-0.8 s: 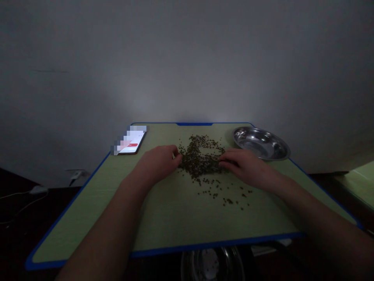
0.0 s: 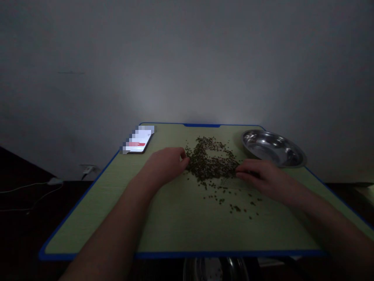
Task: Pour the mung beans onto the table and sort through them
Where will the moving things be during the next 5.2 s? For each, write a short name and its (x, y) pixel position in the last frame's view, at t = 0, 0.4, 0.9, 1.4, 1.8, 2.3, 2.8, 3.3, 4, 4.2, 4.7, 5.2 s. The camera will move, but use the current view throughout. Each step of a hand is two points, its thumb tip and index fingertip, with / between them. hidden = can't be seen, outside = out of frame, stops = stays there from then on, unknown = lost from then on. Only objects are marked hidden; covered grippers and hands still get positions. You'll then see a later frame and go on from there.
clear plastic protractor: (235, 179) (233, 179) (229, 179) (233, 178) (233, 183) (231, 178) (230, 184) (225, 183) (222, 188) (221, 190) (221, 190) (215, 188)
right hand: (238, 174)/(236, 179) (235, 173)/(234, 179) (232, 173)/(231, 177) (236, 173)/(234, 177) (236, 176)/(234, 181) (235, 173)/(232, 175) (234, 177)/(233, 181) (228, 177)/(225, 180) (221, 181)/(225, 187) (222, 182)/(225, 189) (222, 182)/(223, 188) (217, 181)/(216, 184)

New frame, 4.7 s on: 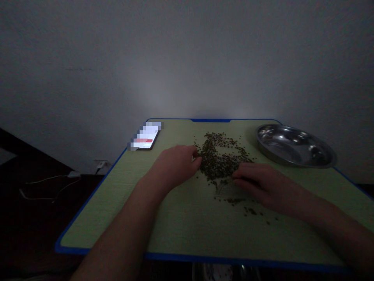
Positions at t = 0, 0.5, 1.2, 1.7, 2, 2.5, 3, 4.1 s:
clear plastic protractor: (234, 190) (226, 187) (230, 173) (223, 172) (227, 175) (224, 176) (224, 174) (218, 172)
pile of mung beans: (219, 161) (219, 161) (216, 159) (215, 158) (216, 159) (216, 159) (215, 159) (211, 158)
right hand: (235, 181)/(237, 188) (230, 180)/(228, 184) (231, 170)/(228, 173) (225, 169)/(226, 174) (227, 170)/(228, 176) (227, 172)/(226, 175) (225, 170)/(225, 175) (219, 169)/(226, 175)

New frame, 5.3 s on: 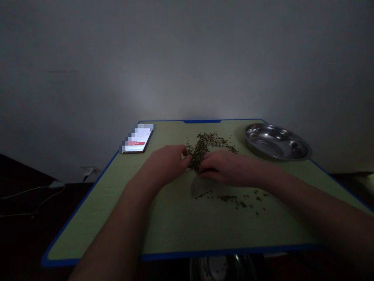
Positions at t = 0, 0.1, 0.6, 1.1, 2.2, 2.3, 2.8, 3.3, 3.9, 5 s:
clear plastic protractor: (203, 183) (207, 187) (223, 168) (219, 169) (246, 170) (247, 173) (227, 168) (240, 170) (292, 195) (283, 189)
pile of mung beans: (203, 151) (204, 152) (208, 158) (207, 157) (215, 158) (215, 158) (210, 157) (213, 158) (216, 158) (216, 158)
right hand: (202, 176)/(203, 180) (206, 178)/(207, 183) (222, 163)/(227, 170) (217, 164)/(221, 170) (246, 164)/(247, 169) (246, 165)/(248, 171) (227, 162)/(227, 166) (239, 163)/(240, 169) (292, 190)/(293, 198) (284, 180)/(295, 193)

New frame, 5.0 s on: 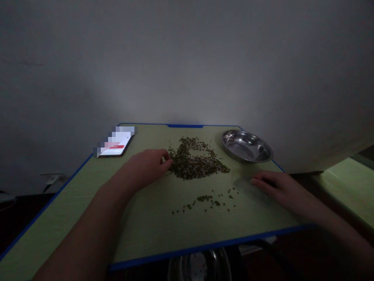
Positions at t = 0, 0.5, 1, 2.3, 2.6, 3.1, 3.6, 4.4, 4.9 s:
clear plastic protractor: (251, 189) (241, 193) (219, 194) (178, 211) (189, 216) (206, 202) (219, 208) (210, 225) (209, 230)
right hand: (251, 180)/(260, 192) (240, 182)/(249, 193) (219, 184)/(225, 194) (173, 203)/(176, 204) (185, 206)/(185, 208) (203, 193)/(207, 200) (214, 197)/(222, 205) (203, 213)/(207, 219) (202, 217)/(207, 223)

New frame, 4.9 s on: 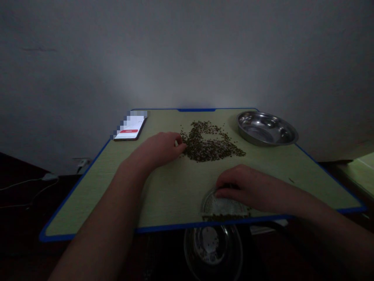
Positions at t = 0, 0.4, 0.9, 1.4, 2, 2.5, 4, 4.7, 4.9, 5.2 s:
clear plastic protractor: (223, 206) (223, 208) (223, 209) (224, 210) (243, 190) (245, 199) (261, 158) (210, 141) (210, 141) (206, 150)
pile of mung beans: (208, 145) (208, 145) (208, 145) (208, 145) (208, 145) (208, 145) (208, 145) (201, 144) stops
left hand: (185, 146)/(181, 149) (186, 146)/(181, 148) (186, 146)/(181, 149) (185, 146)/(181, 149) (186, 146)/(181, 149) (186, 146)/(181, 149) (185, 144)/(181, 148) (176, 137)/(176, 142) (176, 136)/(176, 144) (180, 135)/(178, 144)
right hand: (216, 194)/(221, 200) (215, 198)/(220, 203) (215, 199)/(220, 204) (217, 201)/(223, 206) (239, 183)/(248, 192) (238, 188)/(242, 196) (264, 152)/(260, 157) (212, 136)/(209, 140) (211, 138)/(208, 142) (209, 146)/(206, 148)

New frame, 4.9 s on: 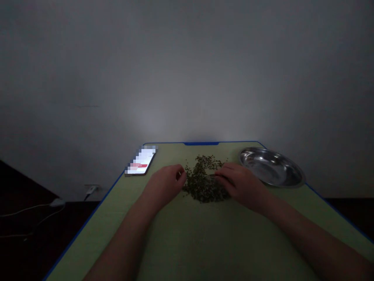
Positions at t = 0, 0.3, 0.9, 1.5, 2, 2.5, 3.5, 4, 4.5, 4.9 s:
clear plastic protractor: (216, 181) (212, 190) (215, 192) (215, 200) (213, 203) (213, 203) (213, 204) (216, 205) (215, 201) (217, 193)
right hand: (216, 178)/(214, 181) (215, 186)/(212, 188) (217, 187)/(214, 188) (218, 196)/(215, 199) (215, 198)/(214, 204) (215, 200)/(214, 204) (215, 199)/(216, 204) (218, 202)/(220, 207) (218, 196)/(219, 201) (218, 188)/(218, 192)

